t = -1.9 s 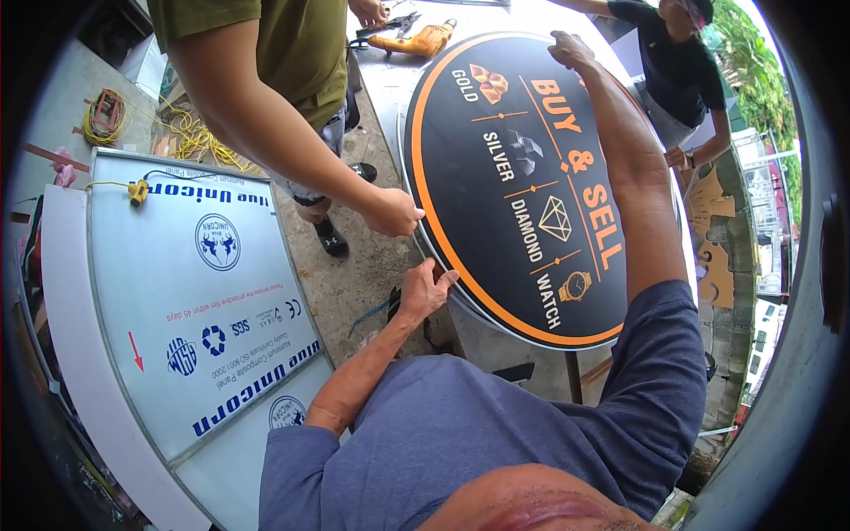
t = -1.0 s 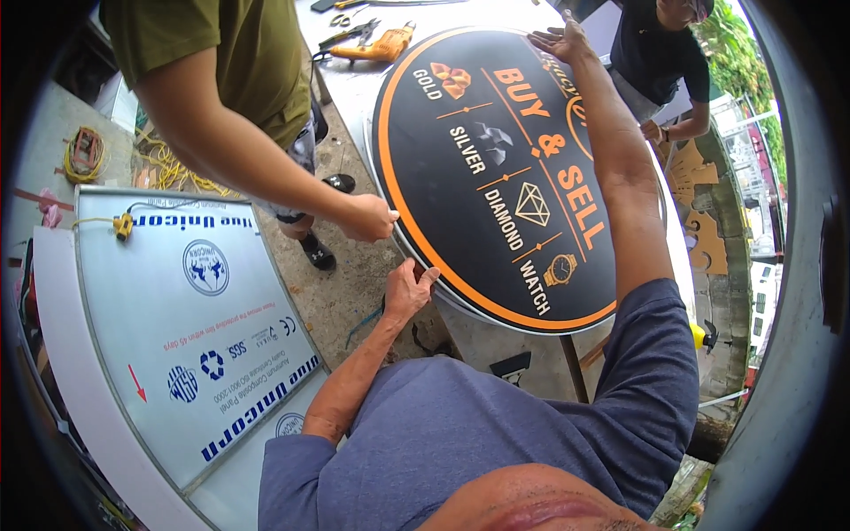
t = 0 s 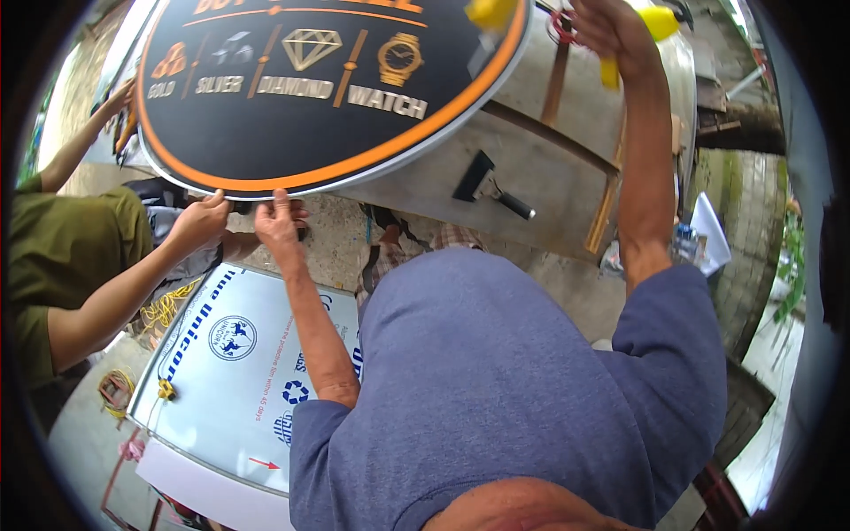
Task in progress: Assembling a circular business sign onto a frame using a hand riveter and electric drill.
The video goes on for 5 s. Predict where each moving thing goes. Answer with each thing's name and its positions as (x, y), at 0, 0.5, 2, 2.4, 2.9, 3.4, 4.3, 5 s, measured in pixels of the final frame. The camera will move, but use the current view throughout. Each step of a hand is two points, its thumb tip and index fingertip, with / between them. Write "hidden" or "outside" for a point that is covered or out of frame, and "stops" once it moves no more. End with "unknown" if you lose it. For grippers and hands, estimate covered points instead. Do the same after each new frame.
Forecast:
hand riveter with yellow grips: (584, 19) (566, 201) (530, 181) (530, 181) (530, 181) (530, 181) (536, 184) (555, 194)
bunch of silver rivets: hidden hidden hidden hidden (643, 113) (659, 120) (613, 152) (626, 172)
left hand: (279, 188)/(286, 201) (250, 193)/(259, 196) (234, 197)/(242, 203) (232, 197)/(242, 200) (236, 202)/(244, 203) (380, 184)/(387, 190) (542, 200)/(532, 190) (554, 217)/(542, 216)
right hand: outside/(588, 11) (582, 233)/(575, 231) (631, 114)/(626, 108) (629, 111)/(626, 107) (635, 113)/(634, 108) (649, 112)/(649, 110) (594, 147)/(590, 139) (613, 160)/(611, 154)

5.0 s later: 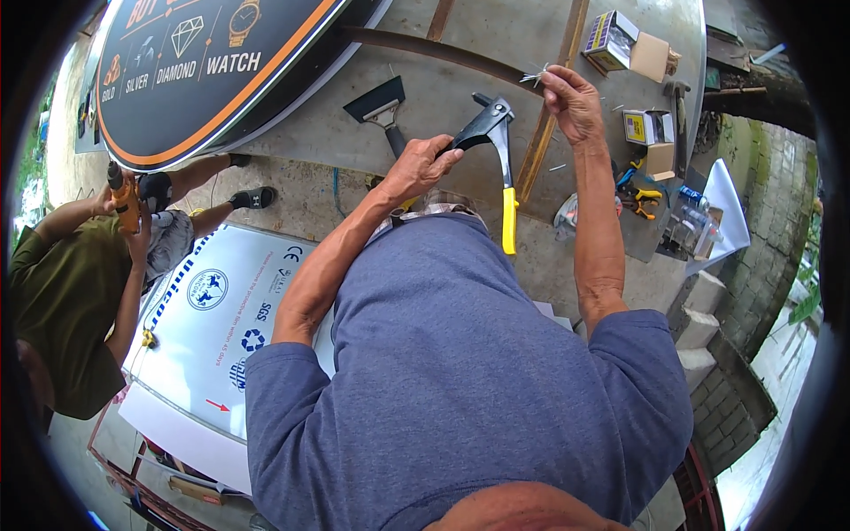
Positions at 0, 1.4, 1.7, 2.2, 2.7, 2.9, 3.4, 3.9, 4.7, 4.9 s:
hand riveter with yellow grips: (491, 130) (355, 135) (363, 148) (367, 155) (360, 159) (345, 163) (328, 163) (339, 138) (418, 106) (447, 106)
black-handled scraper: (382, 113) (382, 113) (382, 113) (382, 113) (382, 113) (387, 112) (505, 92) (589, 98) stops
bunch of silver rivets: (535, 77) (441, 100) (441, 100) (441, 100) (441, 100) (441, 100) (441, 100) hidden hidden hidden
single silver rivet: hidden (476, 89) (450, 72) (393, 102) (383, 110) (354, 111) (329, 115) (334, 81) (374, 75) (398, 93)
left hand: (460, 153)/(453, 154) (331, 178)/(317, 156) (339, 177)/(328, 165) (343, 188)/(332, 179) (336, 193)/(326, 181) (322, 199)/(311, 184) (309, 202)/(302, 181) (319, 183)/(307, 163) (293, 145)/(294, 134) (223, 142)/(215, 145)
right hand: (548, 76)/(546, 70) (492, 84)/(485, 85) (466, 62)/(459, 61) (400, 92)/(398, 90) (398, 105)/(399, 91) (392, 151)/(426, 124) (510, 148)/(516, 127) (582, 104)/(591, 99) (394, 128)/(420, 100) (430, 126)/(452, 90)

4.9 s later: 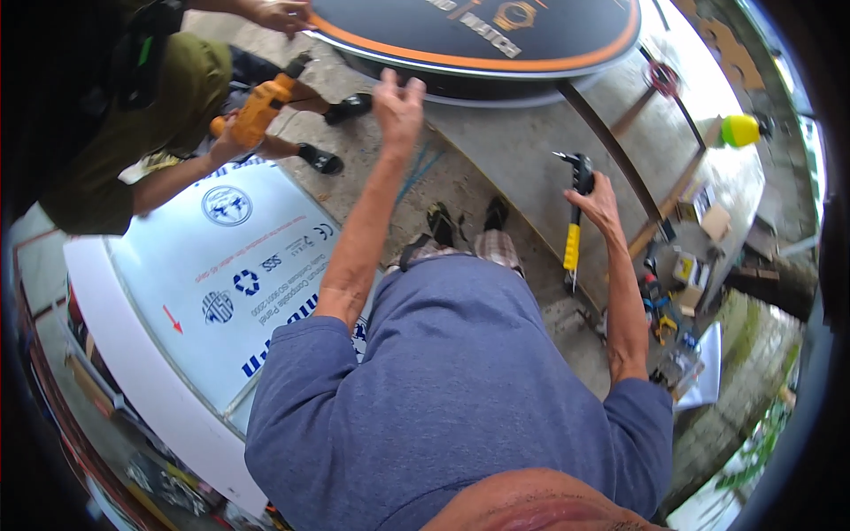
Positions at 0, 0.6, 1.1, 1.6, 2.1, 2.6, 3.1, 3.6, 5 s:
single silver rivet: (558, 154) (545, 168) stops
left hand: (418, 81)/(400, 77) (395, 61)/(368, 61) (391, 67)/(358, 65) (388, 69)/(359, 67) (393, 71)/(381, 71) (388, 68)/(366, 62) (360, 64)/(346, 60) stops
right hand: (566, 193)/(590, 177) (564, 199)/(585, 171) (629, 102)/(626, 96) (632, 44)/(630, 45) (626, 47)/(623, 56) (634, 48)/(628, 52) (634, 45)/(631, 48) stops

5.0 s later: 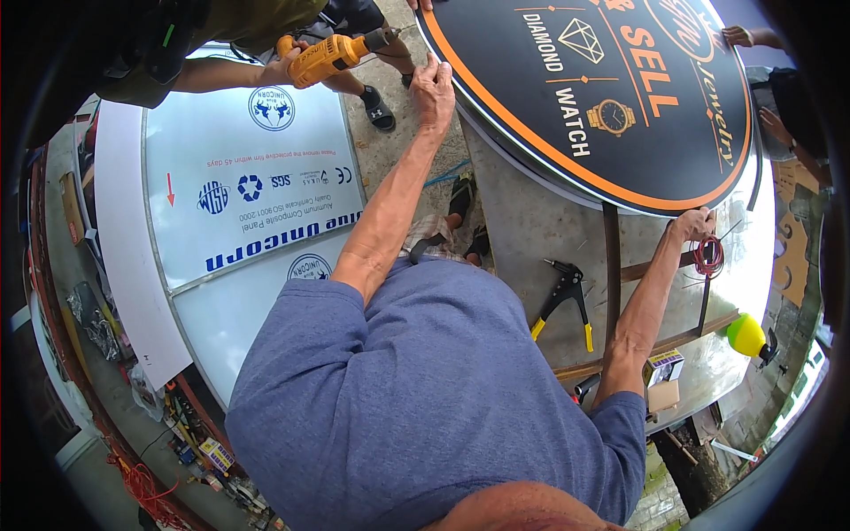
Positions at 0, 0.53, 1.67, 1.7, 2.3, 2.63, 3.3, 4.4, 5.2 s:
left hand: (446, 63)/(437, 57) (447, 64)/(435, 55) (444, 64)/(431, 53) (444, 64)/(431, 53) (444, 64)/(432, 53) (442, 64)/(432, 55) (442, 62)/(432, 57) (433, 66)/(422, 55) (444, 65)/(445, 73)

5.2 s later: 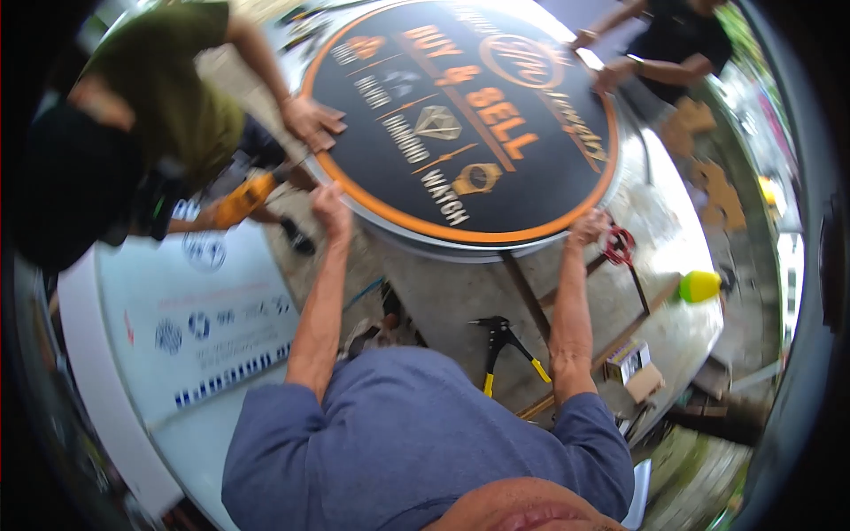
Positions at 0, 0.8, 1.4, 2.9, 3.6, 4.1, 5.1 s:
left hand: (336, 184)/(339, 191) (190, 370)/(179, 389) (339, 199)/(329, 194) (344, 192)/(337, 189) stops

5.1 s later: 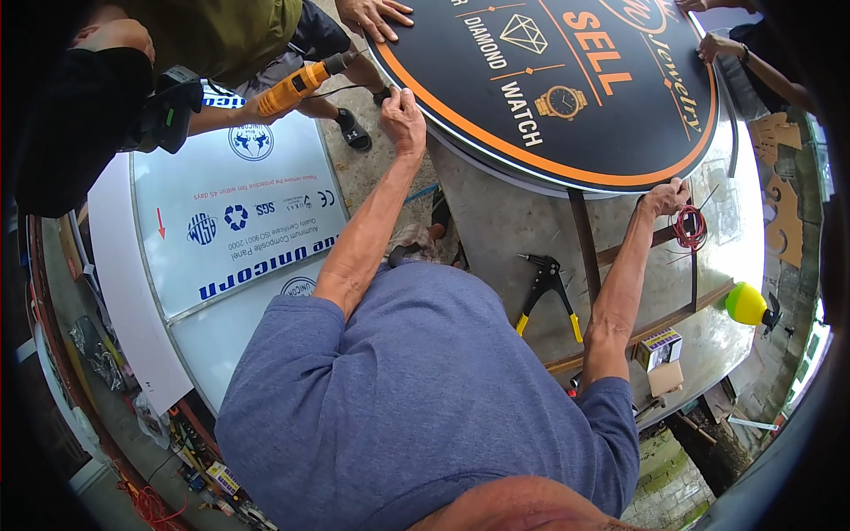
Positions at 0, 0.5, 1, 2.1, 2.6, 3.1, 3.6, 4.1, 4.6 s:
hand riveter with yellow grips: (547, 279) (547, 279) (547, 279) (547, 279) (547, 288) (509, 259) (384, 180) (348, 107) (363, 92)
single silver rivet: (523, 255) (523, 255) (523, 255) (523, 255) (525, 257) (553, 230) (402, 122) (355, 64) (367, 55)
left hand: (405, 89)/(400, 87) (405, 89)/(402, 90) (405, 89)/(400, 88) (402, 86)/(405, 96) (410, 84)/(419, 96) (426, 131)/(438, 128) (366, 164)/(407, 170) (347, 90)/(366, 97) (366, 75)/(383, 82)
right hand: (679, 180)/(682, 179) (679, 179)/(681, 178) (679, 180)/(683, 179) (643, 212)/(647, 211) (528, 303)/(569, 289) (504, 289)/(505, 256) (416, 189)/(386, 192) (433, 142)/(442, 157) (451, 129)/(459, 148)

